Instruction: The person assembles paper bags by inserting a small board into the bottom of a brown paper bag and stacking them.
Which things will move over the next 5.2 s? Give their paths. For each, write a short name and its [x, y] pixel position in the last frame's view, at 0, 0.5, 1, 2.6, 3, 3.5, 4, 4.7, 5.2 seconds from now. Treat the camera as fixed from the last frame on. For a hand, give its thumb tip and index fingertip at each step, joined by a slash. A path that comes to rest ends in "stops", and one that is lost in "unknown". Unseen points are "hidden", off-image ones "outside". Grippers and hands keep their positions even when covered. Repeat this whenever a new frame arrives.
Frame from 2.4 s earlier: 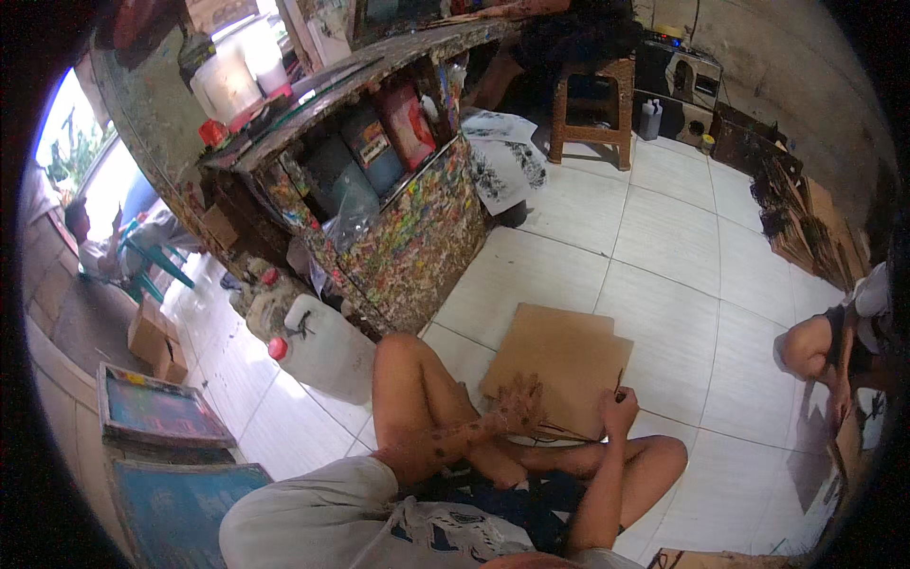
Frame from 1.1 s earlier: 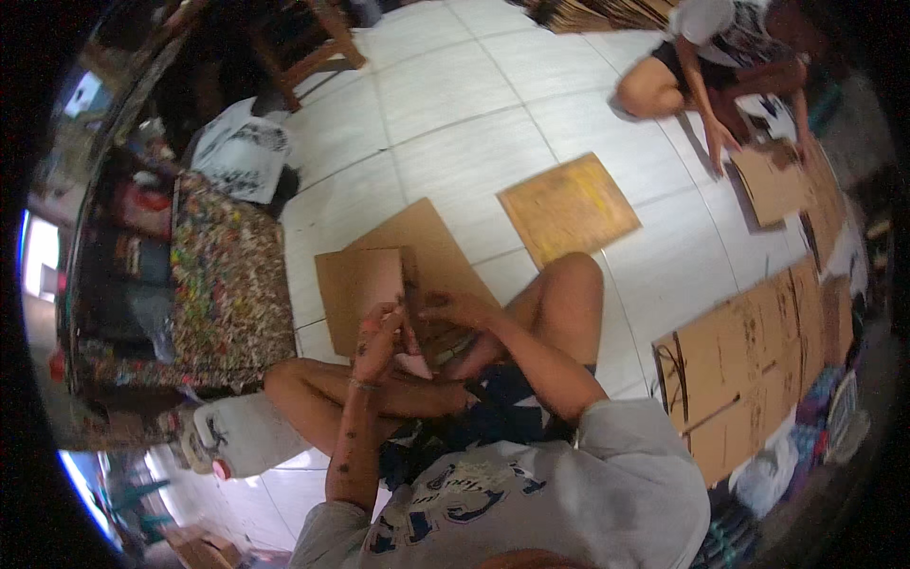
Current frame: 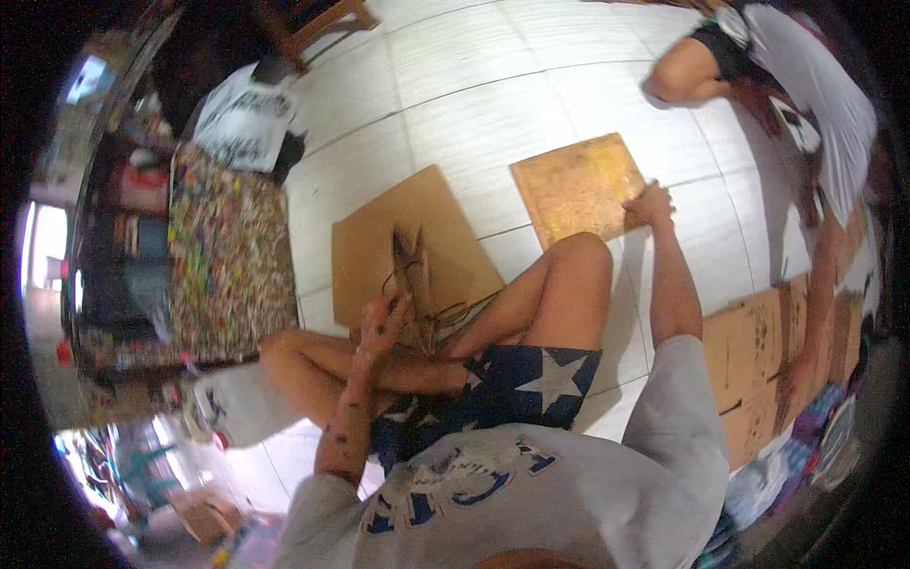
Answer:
brown paper bag: [375, 273] [377, 268] [377, 268] [376, 281] [417, 269] [367, 233] [140, 52] hidden hidden
brown paper bag: [448, 242] [448, 242] [448, 242] [448, 242] [448, 242] [448, 242] [448, 242] [448, 242] [408, 245]
yellow-stained wooden board: [580, 189] [594, 114] [472, 300] [463, 288] [444, 279] hidden hidden hidden hidden
left hand: [406, 301]/[402, 299] [412, 283]/[411, 274] [420, 274]/[423, 275] [425, 301]/[424, 275] [452, 301]/[453, 292] [497, 355]/[497, 317] [394, 437]/[392, 418] [464, 312]/[448, 279] [441, 306]/[438, 293]
right hand: [628, 208]/[656, 190] [676, 144]/[679, 136] [608, 255]/[601, 225] [578, 264]/[583, 242] [476, 313]/[475, 288] [445, 270]/[441, 260] [167, 17]/[172, 14] [502, 249]/[507, 237] [500, 219]/[499, 218]

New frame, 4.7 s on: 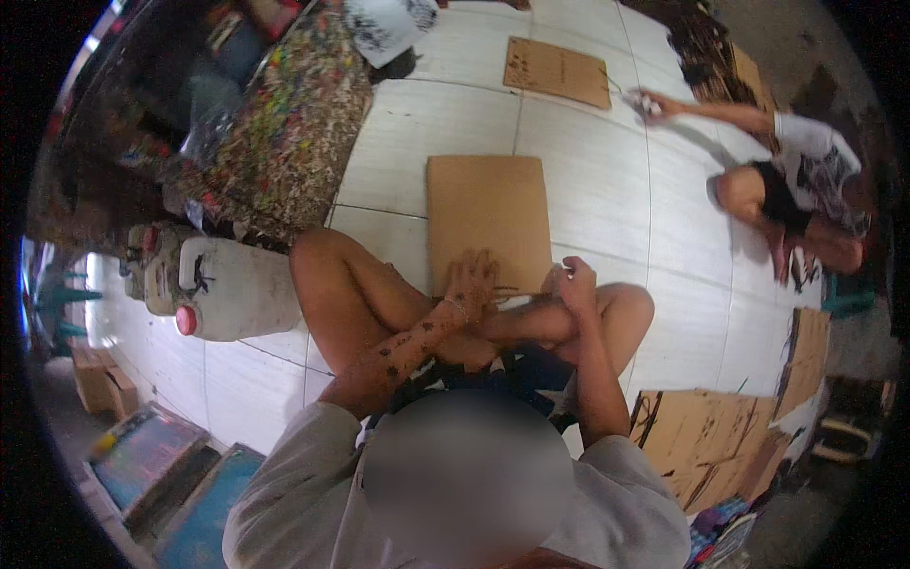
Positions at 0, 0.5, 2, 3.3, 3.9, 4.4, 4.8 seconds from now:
brown paper bag: [488, 220] [483, 213] [464, 212] [450, 210] [447, 212] [453, 208] [448, 213]
worn wooden board: hidden hidden hidden [684, 287] [646, 281] [702, 224] [630, 285]
left hand: [493, 298]/[493, 262] [483, 284]/[481, 270] [486, 263]/[477, 245] [456, 243]/[449, 232] [453, 256]/[448, 245] [468, 237]/[461, 230] [485, 240]/[479, 234]
right hand: [558, 259]/[564, 251] [563, 233]/[560, 231] [518, 253]/[514, 254] [586, 237]/[596, 225] [667, 278]/[693, 268] [745, 239]/[747, 241] [720, 288]/[718, 277]

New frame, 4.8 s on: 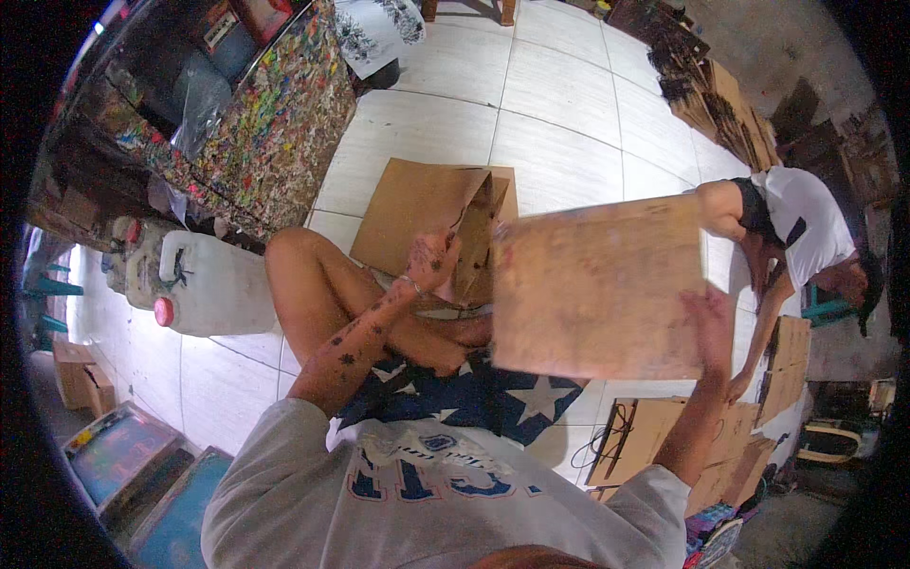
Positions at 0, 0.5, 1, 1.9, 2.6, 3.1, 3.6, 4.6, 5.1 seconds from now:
brown paper bag: [424, 220] [416, 229] [452, 242] outside outside stops
worn wooden board: [600, 289] [556, 277] [528, 251] hidden hidden hidden hidden hidden hidden
left hand: [458, 246]/[453, 240] [459, 268]/[453, 258] [484, 288]/[488, 278] [450, 429]/[461, 421] [439, 363]/[448, 358] [470, 292]/[472, 250] [465, 291]/[464, 255] [462, 287]/[462, 259] [464, 291]/[465, 267]
right hand: [693, 292]/[691, 282] [636, 283]/[629, 274] [514, 294]/[515, 281] [472, 77]/[476, 47] [417, 97]/[415, 93] [567, 262]/[562, 259] [556, 253]/[551, 252] stops

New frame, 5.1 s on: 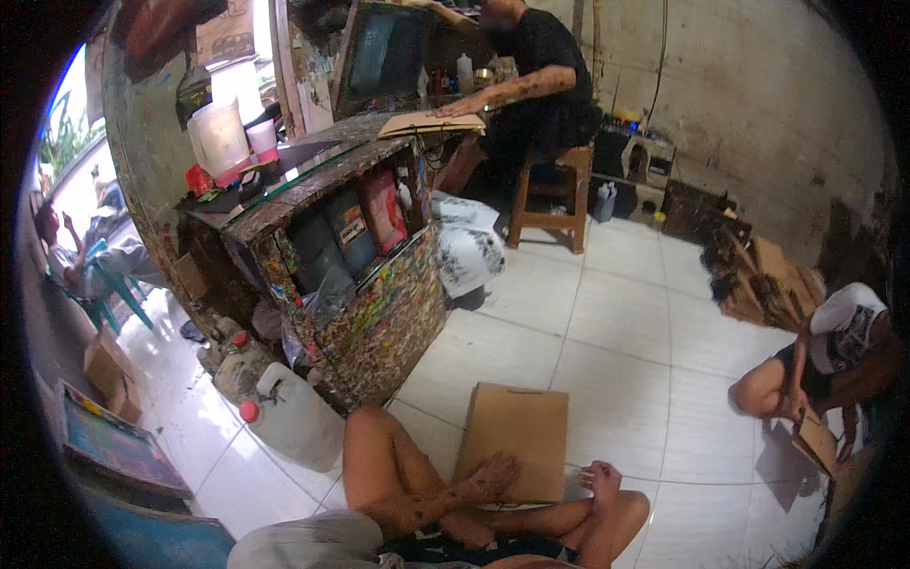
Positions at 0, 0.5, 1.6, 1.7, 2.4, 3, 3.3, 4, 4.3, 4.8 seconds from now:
brown paper bag: [515, 441] [515, 441] [515, 441] [514, 441] [511, 444] [508, 389] [471, 400] [484, 408] stops
yellow-stained wooden board: hidden [789, 436] [615, 434] [615, 430] [621, 432] [635, 428] [654, 423] [601, 496] [583, 455] [574, 451]
left hand: [508, 490]/[514, 471] [516, 483]/[522, 467] [490, 486]/[504, 469] [486, 487]/[502, 471] [515, 400]/[516, 380] [469, 359]/[462, 354] [473, 433]/[475, 421] [518, 435]/[518, 424] [512, 432]/[515, 418] [520, 425]/[518, 417]
right hand: [596, 464]/[594, 463] [573, 472]/[585, 469] [612, 457]/[620, 454] [631, 450]/[642, 449] [634, 463]/[661, 464] [646, 458]/[668, 463] [677, 447]/[679, 448] [651, 518]/[654, 502] [624, 480]/[628, 465] [595, 482]/[603, 470]

